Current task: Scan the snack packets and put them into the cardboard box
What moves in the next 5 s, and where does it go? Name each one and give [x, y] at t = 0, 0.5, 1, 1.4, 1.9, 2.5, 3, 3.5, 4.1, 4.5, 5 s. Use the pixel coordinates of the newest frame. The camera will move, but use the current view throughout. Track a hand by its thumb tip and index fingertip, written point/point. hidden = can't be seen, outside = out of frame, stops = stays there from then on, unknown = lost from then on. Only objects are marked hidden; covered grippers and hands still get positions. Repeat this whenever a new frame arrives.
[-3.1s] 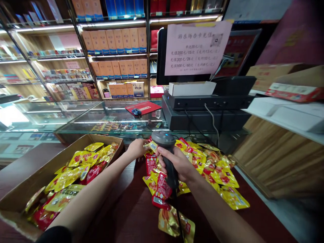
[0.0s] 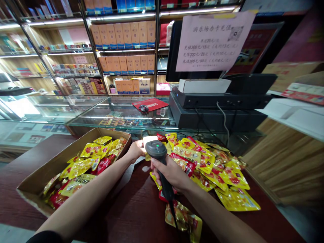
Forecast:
black handheld barcode scanner: [161, 165] [161, 165] [159, 165] [167, 160] [186, 148] [175, 153] [165, 164] [159, 169] stops
pale gold snack packet: hidden [145, 140] [98, 143] [100, 145] [103, 148] stops
small gold foil snack packet: hidden hidden hidden hidden [158, 143] [154, 142] [144, 142] [144, 153] stops
right hand: [151, 158]/[153, 166] [152, 157]/[152, 165] [149, 157]/[150, 165] [157, 150]/[157, 159] [178, 138]/[176, 146] [166, 144]/[167, 152] [155, 156]/[156, 162] [150, 160]/[151, 168] [152, 158]/[153, 167] [152, 159]/[152, 167] [150, 161]/[153, 168]

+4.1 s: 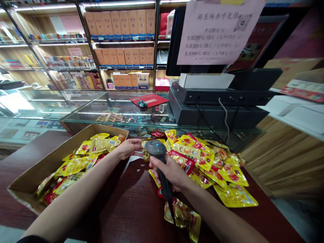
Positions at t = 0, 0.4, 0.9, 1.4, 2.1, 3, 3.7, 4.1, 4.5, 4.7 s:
black handheld barcode scanner: [160, 167] [161, 166] [160, 168] [161, 166] [152, 163] [179, 155] [172, 159] [171, 161] stops
small gold foil snack packet: [145, 151] [145, 151] [145, 149] [145, 149] [92, 138] hidden hidden hidden hidden hidden
red snack packet: hidden hidden hidden hidden hidden [156, 156] [150, 146] [150, 146] [150, 149] [150, 149]
left hand: [145, 148]/[145, 144] [145, 148]/[145, 144] [145, 149]/[146, 145] [144, 147]/[144, 143] [85, 132]/[86, 126] [155, 158]/[150, 153] [151, 143]/[145, 141] [151, 143]/[148, 141] [152, 145]/[150, 143] [152, 145]/[150, 143]
right hand: [151, 157]/[152, 165] [151, 157]/[152, 166] [150, 159]/[152, 166] [152, 157]/[152, 165] [143, 153]/[144, 161] [170, 145]/[168, 154] [163, 149]/[163, 157] stops

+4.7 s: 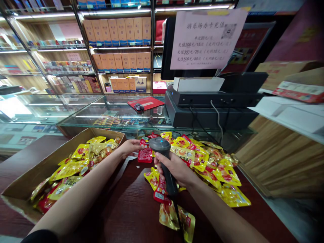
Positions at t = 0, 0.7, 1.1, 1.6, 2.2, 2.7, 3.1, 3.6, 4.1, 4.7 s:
black handheld barcode scanner: [165, 163] [164, 164] [163, 164] [164, 165] [148, 163] [164, 162] [174, 154] [170, 156] [166, 158] [164, 160]
red snack packet: [145, 151] [146, 153] [146, 153] [146, 152] [61, 169] stops
red snack packet: [160, 188] [160, 188] [160, 188] [160, 188] [160, 188] [160, 188] [165, 186] [154, 166] [145, 153] [148, 153]
left hand: [147, 147]/[145, 146] [147, 148]/[146, 146] [147, 149]/[147, 147] [147, 147]/[146, 144] [58, 130]/[56, 126] [143, 154]/[142, 151] [167, 185]/[164, 170] [156, 173]/[153, 157] [146, 150]/[145, 152] [149, 151]/[152, 149]
right hand: [156, 153]/[156, 162] [155, 154]/[157, 163] [155, 155]/[156, 163] [155, 155]/[156, 163] [136, 156]/[139, 162] [154, 153]/[155, 158] [164, 146]/[164, 152] [160, 149]/[161, 155] [158, 150]/[159, 156] [155, 151]/[156, 158]

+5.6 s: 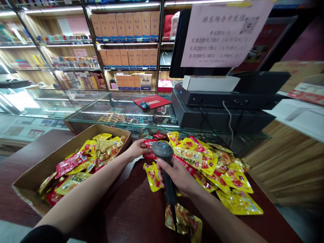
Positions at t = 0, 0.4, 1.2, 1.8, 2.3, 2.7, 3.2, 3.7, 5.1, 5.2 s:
black handheld barcode scanner: [166, 168] [166, 168] [167, 168] [167, 173] [161, 170] [179, 162] [178, 160] [178, 160] [172, 167] [172, 167]
red snack packet: [150, 145] [149, 145] [149, 145] [113, 129] [102, 146] stops
yellow snack packet: [154, 172] [154, 172] [154, 172] [154, 172] [154, 172] [154, 172] [166, 175] [150, 158] [153, 152] [153, 152]
left hand: [154, 152]/[153, 144] [154, 151]/[152, 144] [155, 152]/[152, 146] [119, 136]/[115, 129] [121, 143]/[122, 139] [156, 167]/[153, 162] [160, 195]/[157, 167] [147, 158]/[153, 151] [157, 151]/[155, 145] [157, 151]/[155, 145]
right hand: [159, 159]/[159, 166] [158, 160]/[159, 168] [159, 160]/[159, 166] [158, 164]/[158, 168] [152, 162]/[152, 169] [171, 151]/[170, 158] [170, 150]/[171, 156] [169, 150]/[170, 157] [163, 155]/[163, 164] [163, 155]/[164, 165]

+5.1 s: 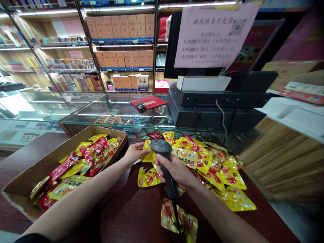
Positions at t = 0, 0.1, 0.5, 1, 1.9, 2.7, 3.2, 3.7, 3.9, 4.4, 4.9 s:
black handheld barcode scanner: [166, 166] [166, 166] [165, 166] [165, 166] [159, 168] [171, 158] [170, 159] [160, 170] [158, 172] stops
yellow snack packet: [148, 152] [148, 152] [148, 152] [148, 152] [109, 146] stops
yellow snack packet: [149, 178] [149, 178] [149, 178] [149, 178] [149, 178] [147, 181] [147, 152] [142, 141] stops
left hand: [153, 151]/[151, 145] [153, 151]/[151, 145] [153, 150]/[150, 145] [153, 150]/[150, 145] [88, 127]/[86, 121] [155, 188]/[153, 172] [147, 153]/[150, 150] [143, 142]/[144, 140] [143, 142]/[144, 141] [146, 144]/[147, 143] [145, 144]/[146, 142]
right hand: [157, 154]/[158, 164] [157, 154]/[158, 164] [157, 154]/[159, 164] [158, 154]/[157, 163] [151, 158]/[152, 167] [163, 147]/[163, 157] [163, 147]/[162, 157] [152, 160]/[152, 169] [150, 162]/[151, 171] stops

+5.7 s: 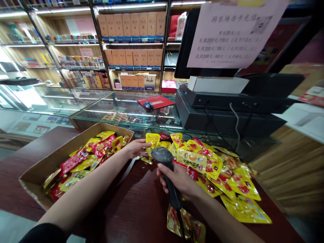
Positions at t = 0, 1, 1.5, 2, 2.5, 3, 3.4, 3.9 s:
black handheld barcode scanner: [168, 174] [153, 172] [172, 168] [174, 166] [171, 168] [167, 171] stops
yellow snack packet: [152, 142] [75, 146] [99, 157] stops
crinkled gold foil snack packet: [146, 159] [146, 159] [146, 159] [152, 157] [145, 161] [150, 145] stops
left hand: [153, 145]/[154, 143] [89, 124]/[92, 119] [150, 140]/[149, 137] [153, 161]/[152, 156] [154, 158]/[149, 156] [154, 141]/[151, 140] stops
right hand: [159, 164]/[159, 174] [143, 162]/[145, 171] [163, 156]/[162, 166] [165, 155]/[164, 163] [162, 158]/[161, 168] [158, 161]/[159, 170] stops

